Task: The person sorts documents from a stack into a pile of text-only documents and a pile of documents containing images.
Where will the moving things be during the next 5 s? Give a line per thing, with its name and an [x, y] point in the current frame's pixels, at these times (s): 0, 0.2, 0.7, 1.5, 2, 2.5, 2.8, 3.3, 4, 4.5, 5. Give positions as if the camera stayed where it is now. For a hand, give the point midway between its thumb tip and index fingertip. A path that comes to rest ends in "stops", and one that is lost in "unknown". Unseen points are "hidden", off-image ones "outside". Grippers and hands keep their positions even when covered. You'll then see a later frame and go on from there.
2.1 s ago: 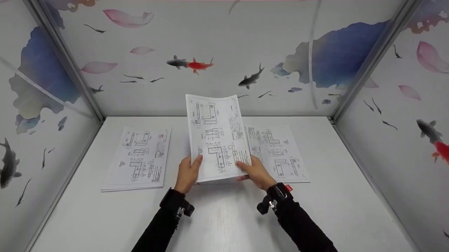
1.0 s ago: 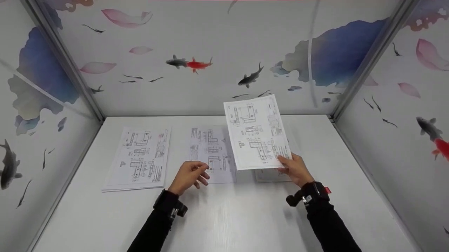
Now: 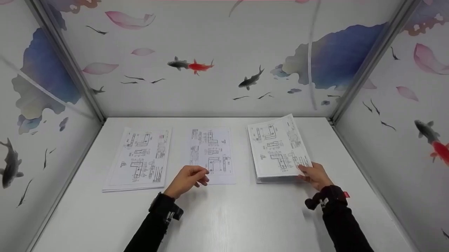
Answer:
left hand: [212, 174] [212, 174] [212, 175] [210, 176] [209, 176] [208, 177] [207, 176] [192, 172] [166, 169] [166, 175] [165, 178]
right hand: [301, 165] [302, 164] [299, 165] [302, 166] [302, 165] [308, 166] [309, 167] [307, 166] [298, 160] [269, 161] [244, 174]

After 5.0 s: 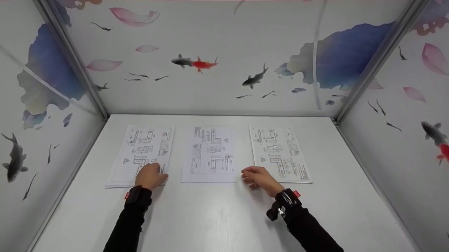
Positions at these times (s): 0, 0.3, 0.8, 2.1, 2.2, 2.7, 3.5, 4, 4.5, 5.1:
technical drawing sheets with red stamp: [142, 154] [142, 154] [143, 155] [145, 157] [146, 158] [147, 158] [141, 157] [139, 157] [140, 157] [159, 141]
left hand: [167, 175] [165, 174] [165, 165] [166, 163] [164, 162] [165, 160] [164, 167] [166, 181] [157, 166] [166, 156]
right hand: [246, 173] [236, 177] [222, 183] [208, 185] [206, 185] [203, 185] [205, 186] [205, 187] [207, 186] [203, 181]

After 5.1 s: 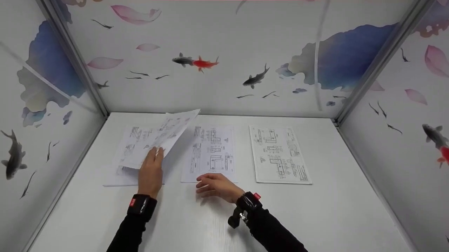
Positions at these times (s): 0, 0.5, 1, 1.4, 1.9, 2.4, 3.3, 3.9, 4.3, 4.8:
technical drawing sheets with red stamp: [159, 140] [198, 140] [224, 146] [226, 143] [224, 148] [218, 159] [222, 143] [224, 143] [208, 144] [210, 146]
left hand: [165, 155] [196, 161] [214, 170] [217, 165] [202, 157] [197, 155] [201, 150] [199, 154] [188, 154] [189, 163]
right hand: [202, 181] [208, 151] [219, 147] [226, 146] [232, 146] [235, 154] [242, 141] [243, 142] [235, 160] [238, 162]

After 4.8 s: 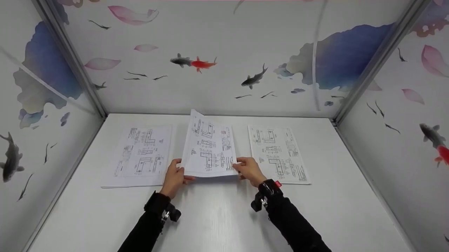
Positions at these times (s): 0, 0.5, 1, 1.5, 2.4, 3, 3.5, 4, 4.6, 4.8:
left hand: [188, 164] [186, 168] [185, 172] [186, 172] [185, 180] [185, 177] [179, 169] [161, 174] stops
right hand: [236, 163] [236, 166] [237, 170] [238, 170] [238, 172] [238, 172] [239, 171] [228, 171] [218, 177] [217, 178]

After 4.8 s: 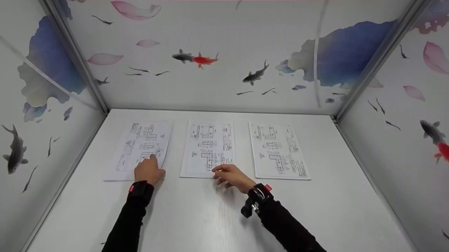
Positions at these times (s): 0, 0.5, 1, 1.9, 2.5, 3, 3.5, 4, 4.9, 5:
lavender-tinted technical drawing sheets: [142, 150] [142, 150] [142, 149] [142, 148] [147, 152] [167, 153] [180, 151] [203, 146] [207, 154] [208, 154]
left hand: [162, 167] [166, 169] [164, 169] [152, 157] [155, 160] [170, 162] [190, 162] [194, 156] [192, 143] [194, 144]
right hand: [217, 173] [216, 175] [215, 174] [214, 175] [202, 177] [183, 160] [192, 143] [215, 138] [230, 152] [231, 151]

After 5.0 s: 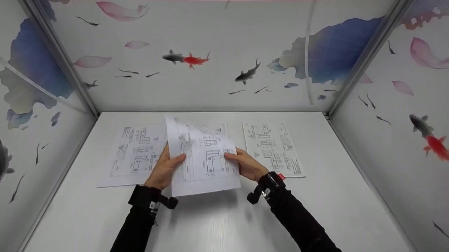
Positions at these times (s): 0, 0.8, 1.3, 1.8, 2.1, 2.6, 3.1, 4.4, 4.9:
lavender-tinted technical drawing sheets: [202, 155] [213, 147] [222, 137] [218, 133] [213, 128] [217, 128] [232, 130] [273, 131] [276, 141]
left hand: [187, 145] [199, 144] [205, 160] [199, 151] [197, 148] [209, 154] [216, 158] [225, 168] [218, 167]
right hand: [225, 152] [231, 138] [241, 133] [230, 143] [229, 152] [240, 149] [254, 150] [295, 152] [299, 158]

